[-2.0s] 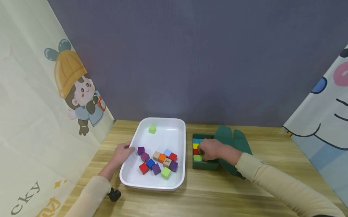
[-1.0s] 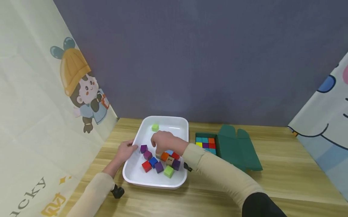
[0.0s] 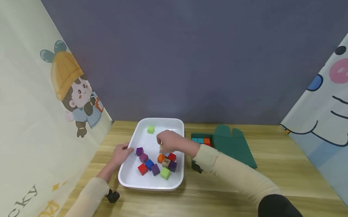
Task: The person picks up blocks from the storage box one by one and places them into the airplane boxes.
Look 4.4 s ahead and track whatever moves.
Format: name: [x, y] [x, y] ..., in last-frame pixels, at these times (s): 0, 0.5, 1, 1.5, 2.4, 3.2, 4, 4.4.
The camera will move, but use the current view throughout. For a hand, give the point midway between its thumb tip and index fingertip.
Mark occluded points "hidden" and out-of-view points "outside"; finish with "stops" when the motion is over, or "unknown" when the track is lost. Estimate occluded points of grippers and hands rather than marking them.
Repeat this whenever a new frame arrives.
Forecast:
plain wooden block: [162, 146] [200, 148] [208, 153] [208, 156] hidden hidden hidden hidden
right hand: [163, 150] [201, 150] [210, 155] [213, 157] [210, 160] [171, 152] [165, 154] [167, 151]

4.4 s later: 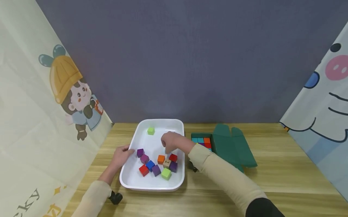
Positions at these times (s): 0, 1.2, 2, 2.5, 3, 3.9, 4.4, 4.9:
light blue block: [165, 149] [195, 138] stops
orange block: [161, 159] [161, 159] [161, 159] [161, 159] [161, 159] [159, 160] [165, 145] [192, 131]
right hand: [167, 151] [196, 138] [195, 139] [192, 138] [162, 157] [160, 161] [167, 146] [193, 134]

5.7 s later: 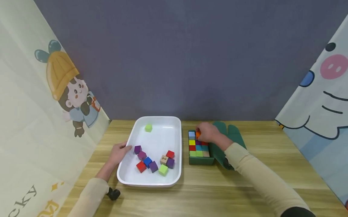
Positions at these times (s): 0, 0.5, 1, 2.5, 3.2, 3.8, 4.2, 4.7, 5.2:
dark blue block: [147, 162] [147, 162] [147, 162] [145, 163] [143, 162] [166, 143] [195, 136] [204, 136] [205, 135]
right hand: [200, 136] [199, 137] [198, 136] [148, 163] [147, 167] [165, 146] [195, 136] [205, 137] [206, 135]

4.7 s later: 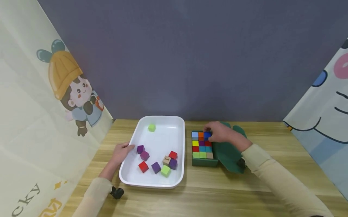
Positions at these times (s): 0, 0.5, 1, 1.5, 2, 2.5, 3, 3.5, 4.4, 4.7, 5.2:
dark purple block: [140, 149] [140, 149] [140, 149] [140, 149] [140, 149] [140, 149] [140, 149] [139, 148] [164, 135] [184, 133] [194, 137]
right hand: [208, 137] [210, 135] [209, 136] [208, 136] [205, 137] [168, 140] [141, 148] [141, 150] [163, 138] [183, 136] [195, 139]

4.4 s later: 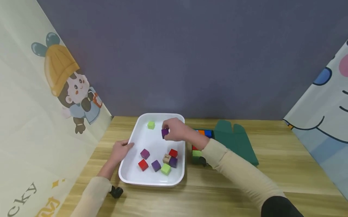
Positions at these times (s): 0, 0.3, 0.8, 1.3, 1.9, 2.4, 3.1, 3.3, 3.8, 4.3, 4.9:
dark purple block: [165, 133] [185, 130] [195, 134] [196, 137] stops
magenta-purple block: [145, 154] [145, 154] [145, 154] [145, 154] [145, 154] [145, 154] [145, 154] [145, 154] [144, 154] [143, 154] [163, 140]
right hand: [165, 136] [185, 134] [197, 136] [197, 138] [197, 139] [197, 140] [175, 142] [160, 150] [146, 157] [146, 157] [163, 144]

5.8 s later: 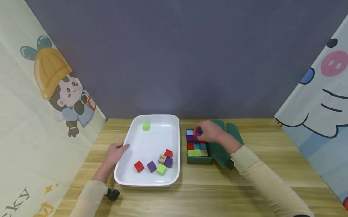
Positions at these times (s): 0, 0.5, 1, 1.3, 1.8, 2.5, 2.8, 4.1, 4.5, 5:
red block: [139, 166] [139, 166] [139, 166] [139, 166] [139, 166] [138, 168] [139, 167] [142, 160] [172, 144] [200, 138]
right hand: [198, 136] [198, 137] [197, 138] [197, 140] [186, 143] [141, 170] [140, 170] [142, 163] [171, 148] [201, 141]

